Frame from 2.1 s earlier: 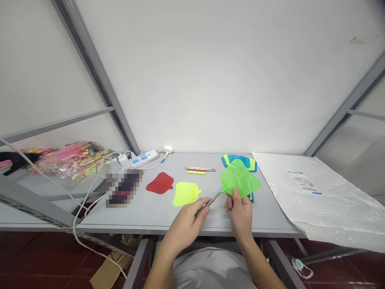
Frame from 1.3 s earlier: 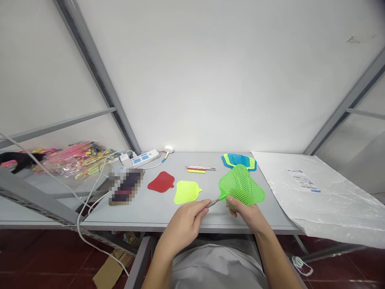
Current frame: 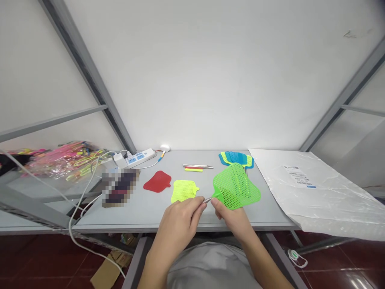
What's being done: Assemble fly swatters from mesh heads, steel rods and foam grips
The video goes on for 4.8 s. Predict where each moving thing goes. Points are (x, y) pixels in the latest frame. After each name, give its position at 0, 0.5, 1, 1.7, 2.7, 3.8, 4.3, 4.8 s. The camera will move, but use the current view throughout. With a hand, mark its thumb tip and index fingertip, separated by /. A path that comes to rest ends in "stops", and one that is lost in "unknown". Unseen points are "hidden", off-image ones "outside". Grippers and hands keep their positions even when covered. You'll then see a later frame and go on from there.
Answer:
green mesh swatter head: (236, 187) (252, 188) (301, 172) (357, 176) (349, 189) (336, 184) (361, 184) (337, 189)
steel rod with green grip: (204, 201) (207, 205) (228, 202) (237, 190) (217, 196) (195, 193) (235, 190) (240, 194)
left hand: (204, 207)/(208, 204) (202, 208)/(204, 214) (213, 211)/(212, 217) (187, 199)/(188, 198) (196, 195)/(209, 198) (129, 191)/(142, 195) (156, 188)/(164, 193) (191, 191)/(203, 190)
right hand: (213, 197)/(220, 211) (224, 191)/(227, 200) (230, 186)/(232, 200) (250, 177)/(248, 189) (236, 183)/(234, 198) (252, 178)/(253, 194) (279, 177)/(277, 193) (233, 184)/(230, 200)

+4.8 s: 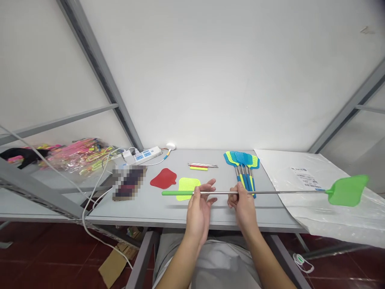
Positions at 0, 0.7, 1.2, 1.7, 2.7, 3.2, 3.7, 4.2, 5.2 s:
green mesh swatter head: (348, 190) (289, 189) (269, 189) (265, 188) (235, 187) (233, 176) (231, 155) (244, 147) (242, 157)
steel rod with green grip: (245, 193) (204, 195) (202, 190) (192, 190) (187, 195) (191, 182) (227, 196) (246, 169) (248, 166)
left hand: (198, 188)/(209, 188) (172, 191)/(184, 192) (183, 183)/(191, 183) (157, 184)/(153, 191) (172, 186)/(174, 196) (177, 181)/(182, 182) (224, 209)/(229, 203) (247, 174)/(251, 173) (249, 175)/(252, 175)
right hand: (239, 183)/(236, 199) (245, 183)/(234, 197) (245, 181)/(227, 180) (238, 184)/(239, 171) (236, 192)/(240, 189) (238, 183)/(240, 174) (227, 188)/(226, 178) (251, 181)/(248, 175) (247, 187)/(248, 173)

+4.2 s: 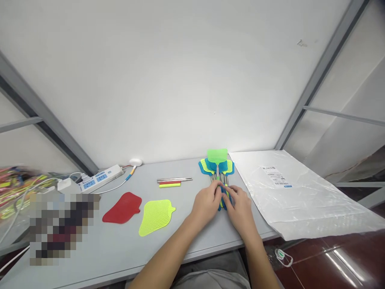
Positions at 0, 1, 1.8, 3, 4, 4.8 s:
green mesh swatter head: (218, 156) (218, 166) stops
steel rod with green grip: (219, 183) (222, 178) (217, 191) stops
telescopic steel rod: (172, 179) (172, 179) (172, 179) (172, 179) (178, 176) (175, 192)
yellow foam grip: (170, 185) (170, 185) (170, 185) (170, 185) (170, 185) (169, 194)
left hand: (220, 189)/(225, 187) (224, 188)/(228, 186) (198, 209)/(204, 206) (164, 224)/(168, 216) (161, 222)/(166, 216) (161, 223)/(164, 211)
right hand: (226, 195)/(224, 187) (224, 202)/(224, 186) (219, 199)/(220, 192) (177, 184)/(178, 188) (185, 177)/(182, 178) (180, 195)/(183, 193)

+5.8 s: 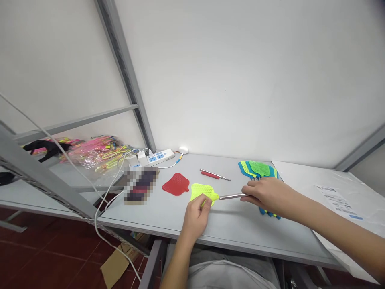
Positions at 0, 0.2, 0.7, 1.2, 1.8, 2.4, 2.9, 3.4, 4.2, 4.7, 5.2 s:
yellow mesh swatter head: (203, 193) (203, 193) (203, 193) (203, 193) (203, 193) (203, 193) (203, 193) (201, 198) (255, 196) (271, 195) (269, 195)
telescopic steel rod: (236, 196) (235, 193) (227, 201) (231, 190) (231, 198) (233, 199) (211, 192) (193, 187) (231, 205) stops
yellow foam grip: (206, 202) (206, 202) (216, 204) (224, 202) (229, 203) (231, 203) (208, 201) (187, 198) (220, 212) stops
left hand: (209, 199)/(206, 211) (209, 199)/(207, 211) (217, 204)/(215, 211) (224, 204)/(228, 210) (236, 199)/(240, 198) (239, 201)/(244, 194) unknown
right hand: (244, 197)/(253, 199) (241, 194)/(250, 195) (233, 200)/(235, 200) (223, 166)/(219, 171) (232, 171)/(225, 185) (230, 177)/(230, 188) (239, 181)/(225, 177) (200, 208)/(203, 187) (259, 199)/(257, 199) (274, 203)/(266, 200) (270, 201)/(260, 201)

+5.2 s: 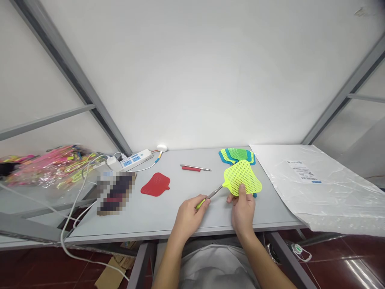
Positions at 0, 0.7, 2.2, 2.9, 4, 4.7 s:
yellow mesh swatter head: (242, 179) (249, 178) (291, 171) (296, 174) (369, 183) (339, 179)
telescopic steel rod: (211, 195) (213, 200) (225, 199) (221, 200) (211, 200) (219, 203)
yellow foam grip: (200, 204) (200, 210) hidden (184, 213) (81, 229) (123, 231)
left hand: (208, 200)/(210, 207) (211, 203)/(212, 213) (205, 211)/(202, 220) (211, 202)/(225, 208) (129, 205)/(130, 227) (193, 201)/(200, 218)
right hand: (242, 185)/(235, 187) (234, 187)/(237, 198) (256, 182)/(250, 185) (246, 187)/(236, 193) (312, 177)/(307, 180) (219, 200)/(211, 203)

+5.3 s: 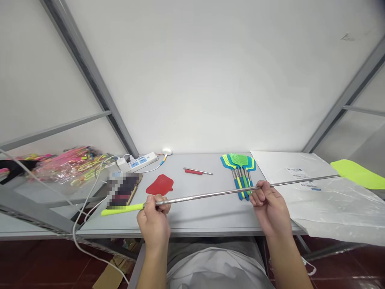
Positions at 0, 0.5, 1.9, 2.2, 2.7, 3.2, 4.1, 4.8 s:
yellow mesh swatter head: (359, 174) (363, 177) (374, 169) (375, 166) (349, 178) (348, 186) (292, 185) (251, 204)
telescopic steel rod: (226, 193) (208, 195) (262, 191) (253, 193) (246, 195) (247, 198) (198, 197) (211, 206)
yellow foam grip: (123, 210) (99, 212) (159, 204) (140, 208) (166, 209) (177, 208) (133, 206) (190, 207)
left hand: (153, 194)/(159, 210) (127, 198)/(131, 212) (156, 196)/(167, 200) (137, 198)/(148, 204) (159, 199)/(169, 208) (176, 199)/(186, 207) (138, 198)/(147, 205) (192, 198)/(204, 206)
right hand: (264, 182)/(259, 185) (284, 179)/(278, 182) (251, 189)/(247, 192) (265, 187)/(258, 189) (241, 192)/(238, 193) (223, 200)/(221, 200) (271, 183)/(259, 179) (235, 199)/(219, 194)

